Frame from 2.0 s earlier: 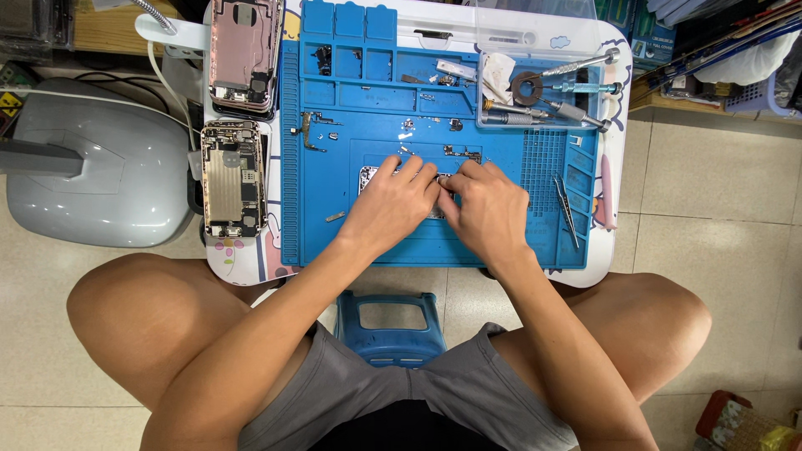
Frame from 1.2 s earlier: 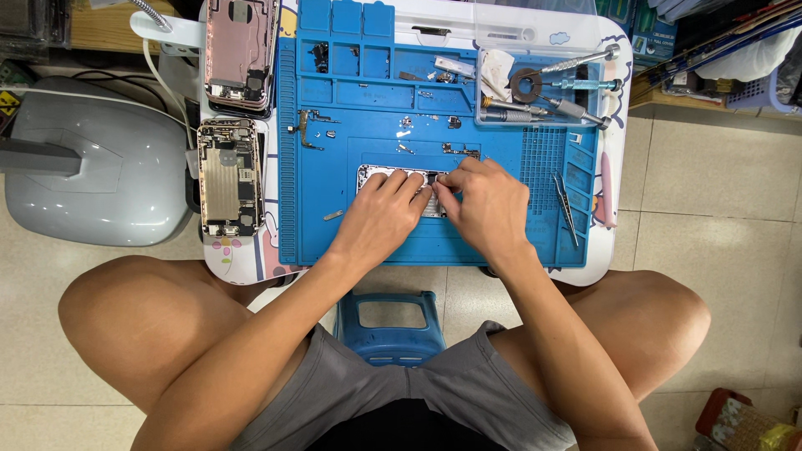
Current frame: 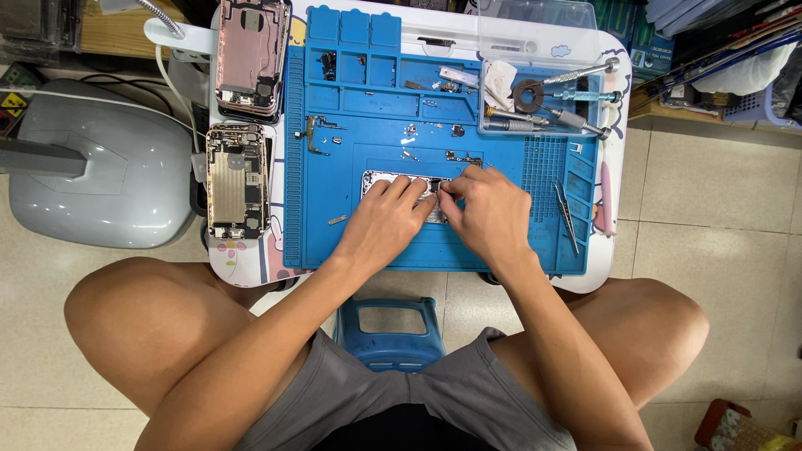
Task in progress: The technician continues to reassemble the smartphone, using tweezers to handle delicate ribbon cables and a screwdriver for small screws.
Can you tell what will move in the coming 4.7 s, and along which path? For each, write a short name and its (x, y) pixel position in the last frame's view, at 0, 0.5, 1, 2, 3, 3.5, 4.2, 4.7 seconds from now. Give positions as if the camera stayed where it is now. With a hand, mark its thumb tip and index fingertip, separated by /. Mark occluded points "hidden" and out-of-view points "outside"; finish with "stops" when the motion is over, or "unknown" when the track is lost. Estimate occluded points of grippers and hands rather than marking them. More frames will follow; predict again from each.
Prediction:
metal tweezers: (566, 217) (566, 217) (566, 217) (567, 206) (576, 210) (568, 241) (504, 241) (504, 239)
right hand: (443, 188)/(448, 193) (445, 192)/(446, 194) (455, 198)/(450, 195) (564, 211)/(571, 211) (580, 208)/(573, 205) (546, 231)/(546, 229) (485, 232)/(488, 233) (484, 231)/(487, 234)

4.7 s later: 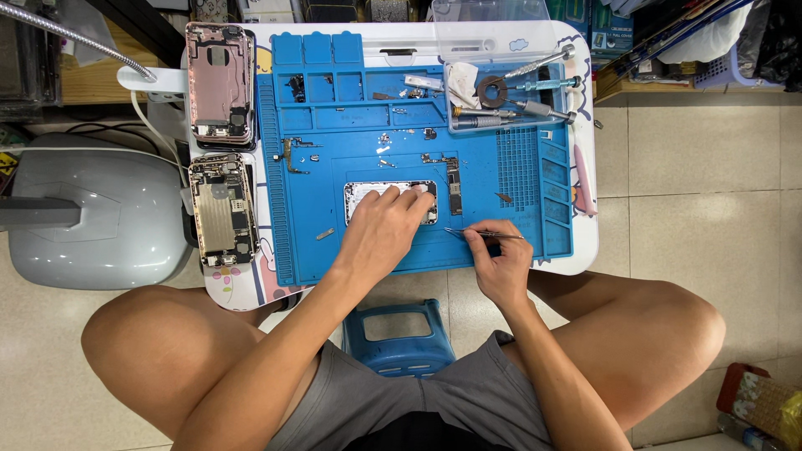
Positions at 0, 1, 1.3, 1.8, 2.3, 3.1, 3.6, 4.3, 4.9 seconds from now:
metal tweezers: (486, 233) (489, 195) (485, 195) (539, 190) (523, 191) (527, 196) stops
light blue precision screwdriver: (548, 85) (548, 85) (548, 85) (548, 85) (548, 85) (548, 85) (557, 84) (529, 181) (498, 181)
left hand: (413, 207)/(424, 202) (421, 203)/(426, 201) (422, 204)/(428, 201) (424, 202)/(421, 203) (426, 202)/(417, 203) (422, 202)/(414, 205) (423, 203)/(418, 204) (427, 202)/(417, 207) (427, 198)/(418, 203)
right hand: (467, 227)/(470, 230) (466, 191)/(464, 195) (461, 191)/(459, 196) (516, 179)/(517, 176) (526, 195)/(518, 183) (569, 91)/(571, 81) (575, 91)/(571, 80) (514, 174)/(520, 174) (477, 174)/(473, 179)

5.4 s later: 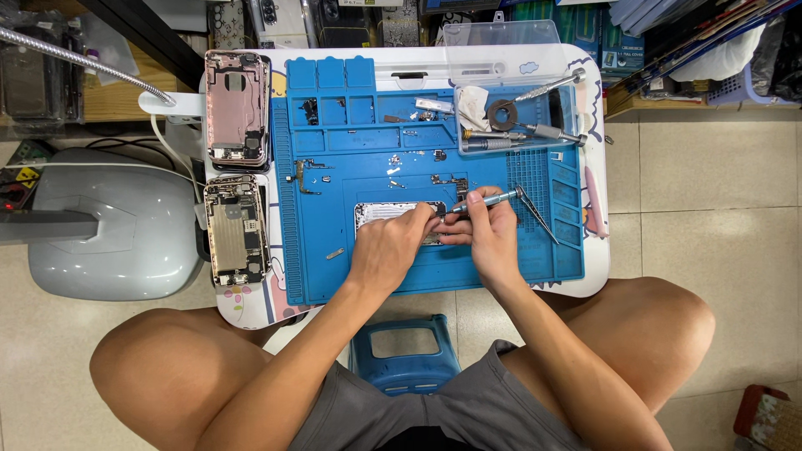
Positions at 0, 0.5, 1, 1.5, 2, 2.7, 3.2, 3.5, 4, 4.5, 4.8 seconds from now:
light blue precision screwdriver: (486, 202) (486, 202) (485, 201) (504, 205) (469, 221) (461, 223) (460, 221) stops
right hand: (475, 194)/(470, 198) (473, 196)/(468, 199) (473, 197)/(467, 201) (487, 199)/(486, 203) (449, 218)/(449, 222) (443, 218)/(445, 221) (442, 218)/(443, 220) stops

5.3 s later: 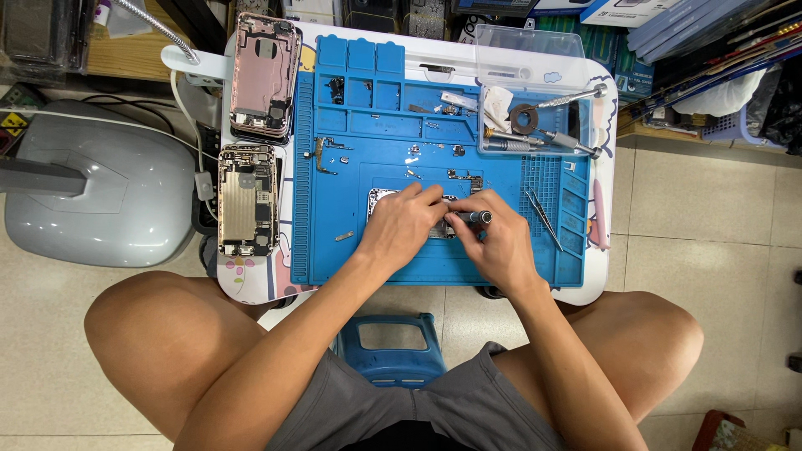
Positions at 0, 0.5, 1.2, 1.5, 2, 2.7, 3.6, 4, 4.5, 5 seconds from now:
right hand: (451, 212)/(449, 206) (459, 212)/(463, 205) (461, 209)/(471, 219) (459, 212)/(470, 219) (461, 209)/(474, 219) (463, 211)/(473, 221) (457, 216)/(464, 215) (458, 217)/(458, 208) (456, 213)/(463, 216) (461, 218)/(462, 221)

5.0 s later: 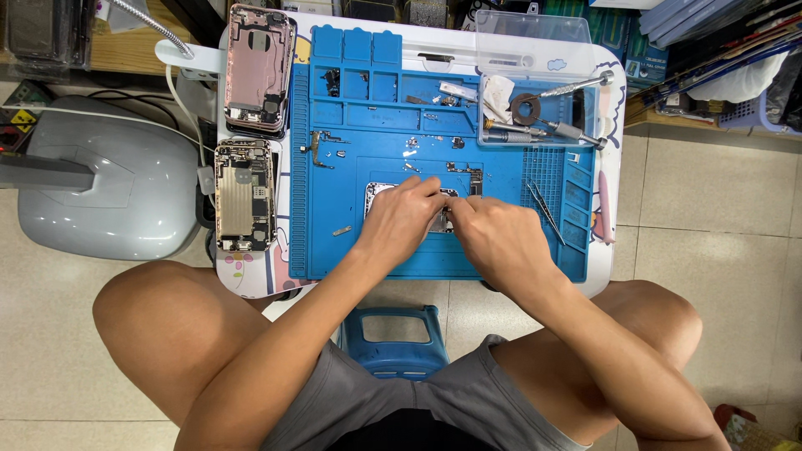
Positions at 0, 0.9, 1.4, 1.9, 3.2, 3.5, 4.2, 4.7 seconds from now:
light blue precision screwdriver: hidden hidden (491, 213) (467, 224) (446, 236) stops
right hand: (460, 212)/(462, 214) (462, 209)/(466, 219) (479, 209)/(479, 205) (467, 222)/(454, 214) (449, 236)/(440, 213) (450, 238)/(441, 212) (451, 246)/(443, 209) (450, 247)/(444, 208)

